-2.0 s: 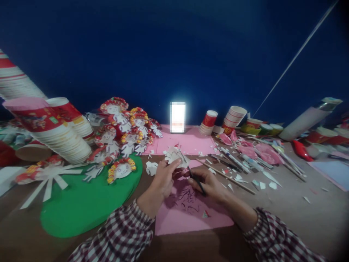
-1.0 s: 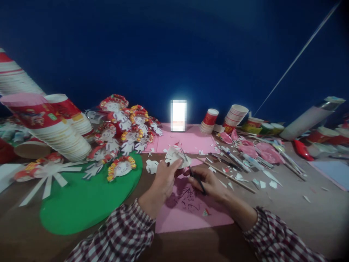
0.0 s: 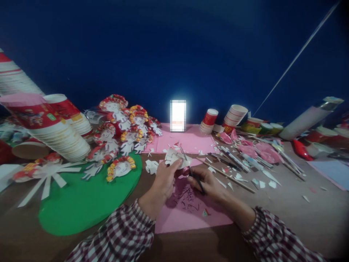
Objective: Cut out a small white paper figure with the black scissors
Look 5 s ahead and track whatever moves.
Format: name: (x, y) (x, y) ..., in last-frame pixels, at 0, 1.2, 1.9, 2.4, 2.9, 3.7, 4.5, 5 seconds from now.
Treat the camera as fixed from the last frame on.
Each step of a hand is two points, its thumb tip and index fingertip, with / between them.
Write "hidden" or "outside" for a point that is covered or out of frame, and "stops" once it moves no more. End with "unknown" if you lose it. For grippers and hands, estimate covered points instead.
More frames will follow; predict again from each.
right hand: (187, 180)/(182, 176) (186, 180)/(185, 180) (186, 181)/(186, 181) (188, 179)/(188, 181) (188, 180)/(189, 182) (188, 178)/(184, 177) stops

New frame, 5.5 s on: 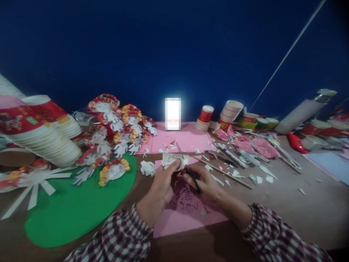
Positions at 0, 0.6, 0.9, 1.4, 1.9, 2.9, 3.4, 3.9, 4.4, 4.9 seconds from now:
black-handled scissors: (187, 170) (197, 160) (203, 154) (201, 160) (205, 154) (203, 159) (203, 159) (204, 157) (196, 162) (192, 164)
small white paper figure: (174, 160) (174, 158) (184, 165) (190, 175) (193, 165) (192, 167) (192, 170) (190, 164) (178, 150) (179, 151)
left hand: (182, 160)/(179, 163) (181, 159)/(177, 159) (189, 169)/(188, 168) (192, 176)/(193, 175) (188, 167)/(187, 164) (186, 162)/(186, 161) (194, 174)/(188, 166) unknown
right hand: (183, 177)/(181, 178) (190, 164)/(189, 164) (198, 160)/(195, 156) (197, 167)/(192, 162) (197, 160)/(198, 155) (197, 164)/(195, 156) (197, 166)/(195, 157) (196, 163)/(195, 156) (191, 169)/(186, 162) (189, 171)/(186, 170)

